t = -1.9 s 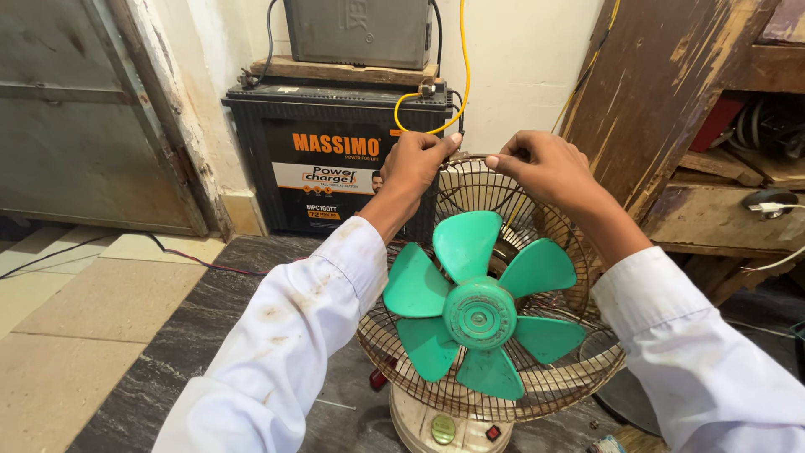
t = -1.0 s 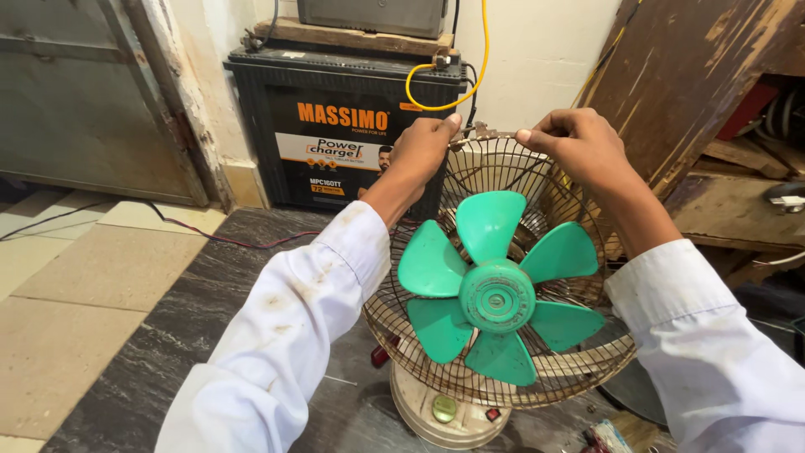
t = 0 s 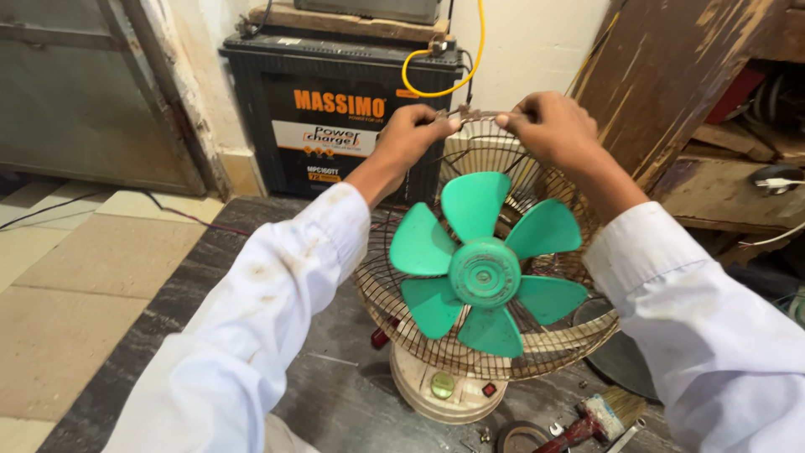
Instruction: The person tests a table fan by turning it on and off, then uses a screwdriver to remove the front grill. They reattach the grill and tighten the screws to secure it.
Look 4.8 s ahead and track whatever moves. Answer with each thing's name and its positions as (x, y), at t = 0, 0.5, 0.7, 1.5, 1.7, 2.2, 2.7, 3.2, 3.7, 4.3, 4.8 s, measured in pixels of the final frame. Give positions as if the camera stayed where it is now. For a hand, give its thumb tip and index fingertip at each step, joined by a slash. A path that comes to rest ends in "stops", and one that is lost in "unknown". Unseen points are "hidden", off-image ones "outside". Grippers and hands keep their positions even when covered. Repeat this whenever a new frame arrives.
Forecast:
left hand: (459, 119)/(451, 125) (484, 97)/(474, 121) (490, 96)/(482, 125) (479, 101)/(471, 129) (477, 98)/(469, 126) (481, 102)/(469, 130) (479, 101)/(465, 132) (473, 98)/(463, 137) (483, 134)/(460, 121) (472, 118)/(466, 127) (473, 129)/(459, 114)
right hand: (499, 118)/(520, 120) (507, 120)/(526, 126) (508, 118)/(528, 124) (508, 123)/(526, 130) (507, 123)/(522, 128) (508, 130)/(522, 127) (510, 131)/(520, 127) (504, 132)/(515, 131) stops

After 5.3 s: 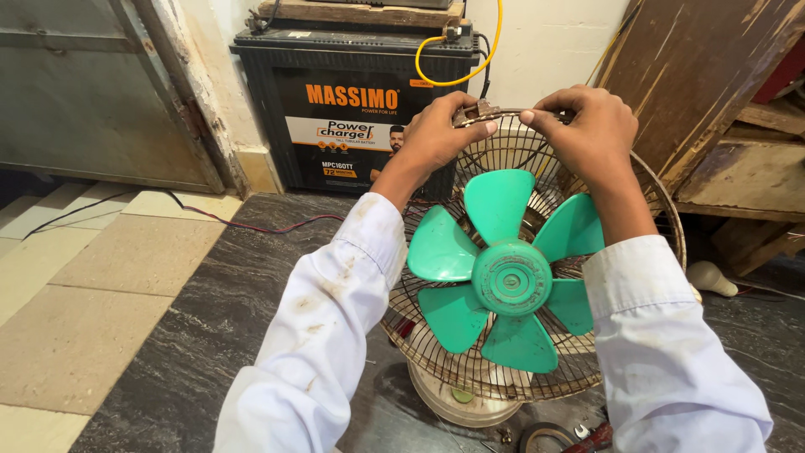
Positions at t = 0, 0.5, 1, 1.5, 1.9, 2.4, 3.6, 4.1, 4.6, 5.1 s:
table fan with green blades and wire grill: (511, 278) (516, 278) (520, 274) (527, 275) (530, 281) (526, 269) (534, 290) (530, 282) (526, 278) (517, 281)
left hand: (496, 128)/(478, 108) (493, 118)/(480, 104) (488, 157)/(470, 107) (501, 229)/(497, 180) (503, 233)/(501, 188) (502, 241)/(499, 197) (478, 224)/(498, 198) (410, 204)/(419, 186) (480, 105)/(472, 132) (474, 100)/(469, 127)
right hand: (524, 115)/(541, 109) (517, 116)/(535, 108) (489, 110)/(512, 107) (487, 115)/(524, 108) (497, 103)/(519, 112) (486, 94)/(499, 110) (513, 93)/(529, 106) (501, 99)/(514, 111) (477, 154)/(497, 162) (448, 182)/(480, 164)

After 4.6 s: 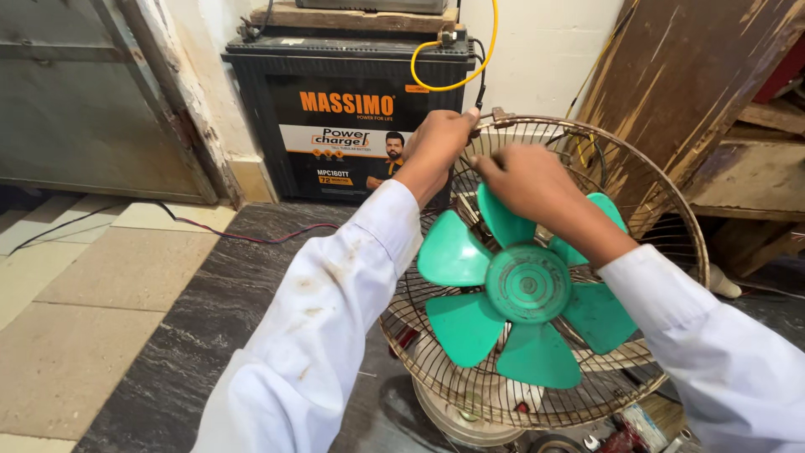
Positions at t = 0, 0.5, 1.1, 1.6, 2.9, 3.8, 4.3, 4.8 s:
table fan with green blades and wire grill: (527, 284) (518, 287) (509, 278) (505, 268) (482, 273) (510, 265) (504, 260) (524, 240)
left hand: (476, 110)/(468, 138) (470, 106)/(465, 132) (440, 126)/(432, 136) (424, 153)/(412, 146) (601, 238)/(590, 197) (621, 241)/(610, 234) (644, 420)/(635, 340) (620, 349)/(613, 307)
right hand: (475, 159)/(494, 167) (445, 188)/(477, 170) (436, 185)/(465, 166) (601, 174)/(620, 150) (655, 220)/(649, 225) (599, 140)/(607, 142) (673, 229)/(675, 236) (660, 258)/(669, 267)

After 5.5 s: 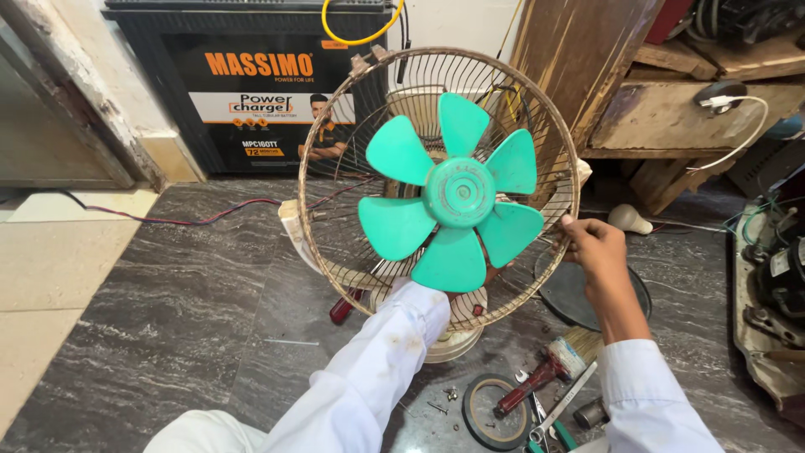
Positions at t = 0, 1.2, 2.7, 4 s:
table fan with green blades and wire grill: (455, 199) (463, 186) (459, 175) (469, 174)
left hand: (508, 261)/(504, 229) (516, 309)/(505, 278) (482, 275)/(485, 251) (483, 288)/(476, 264)
right hand: (566, 218)/(561, 228) (547, 245)/(536, 252) (507, 284)/(489, 281) (502, 280)/(503, 281)

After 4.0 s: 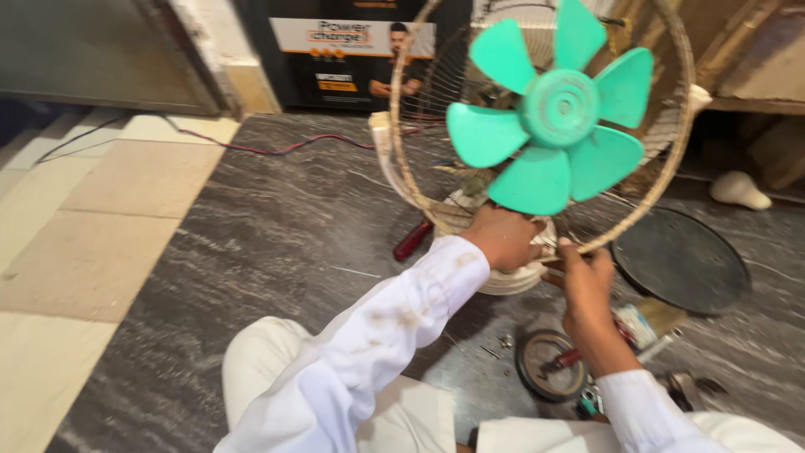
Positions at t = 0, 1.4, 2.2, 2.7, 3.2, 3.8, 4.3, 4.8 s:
left hand: (543, 246)/(539, 221) (421, 162)/(407, 166) (410, 144)/(396, 145) (456, 119)/(451, 92) (434, 88)/(436, 68) (498, 99)/(471, 47) (424, 29)/(397, 26) (407, 38)/(415, 56)
right hand: (564, 240)/(566, 242) (576, 238)/(568, 243) (609, 225)/(601, 233) (617, 191)/(666, 145) (575, 200)/(580, 198) (553, 196)/(571, 166) (557, 197)/(575, 175) (576, 186)/(618, 139)

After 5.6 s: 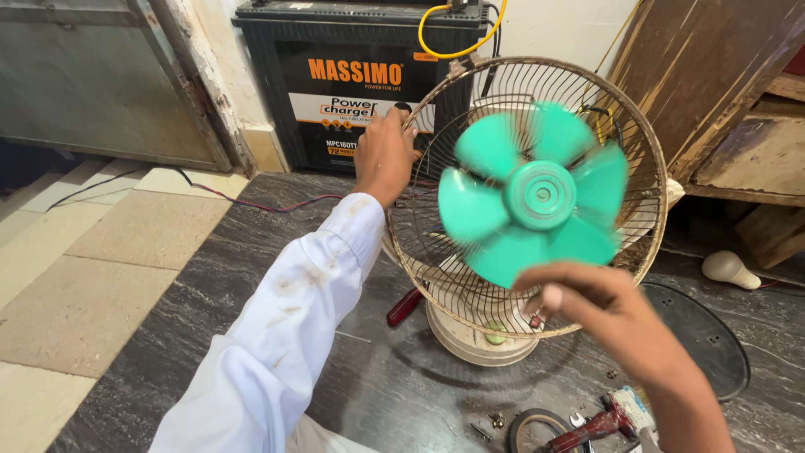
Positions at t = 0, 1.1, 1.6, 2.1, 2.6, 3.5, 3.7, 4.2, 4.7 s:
table fan with green blades and wire grill: (533, 203) (538, 200) (537, 195) (538, 193) (540, 194) (550, 196) (554, 197) (550, 198) (557, 193)
left hand: (415, 129)/(403, 123) (400, 136)/(397, 155) (403, 136)/(397, 158) (405, 136)/(400, 163) (406, 138)/(401, 162) (402, 132)/(402, 162) (403, 133)/(404, 161) (402, 140)/(400, 161) (411, 145)/(406, 165)
right hand: (540, 298)/(522, 275) (575, 244)/(639, 207) (507, 212)/(567, 152) (511, 207)/(565, 154) (512, 208)/(570, 156) (634, 243)/(693, 220) (661, 242)/(687, 236) (668, 256)/(668, 251) (648, 263)/(646, 276)

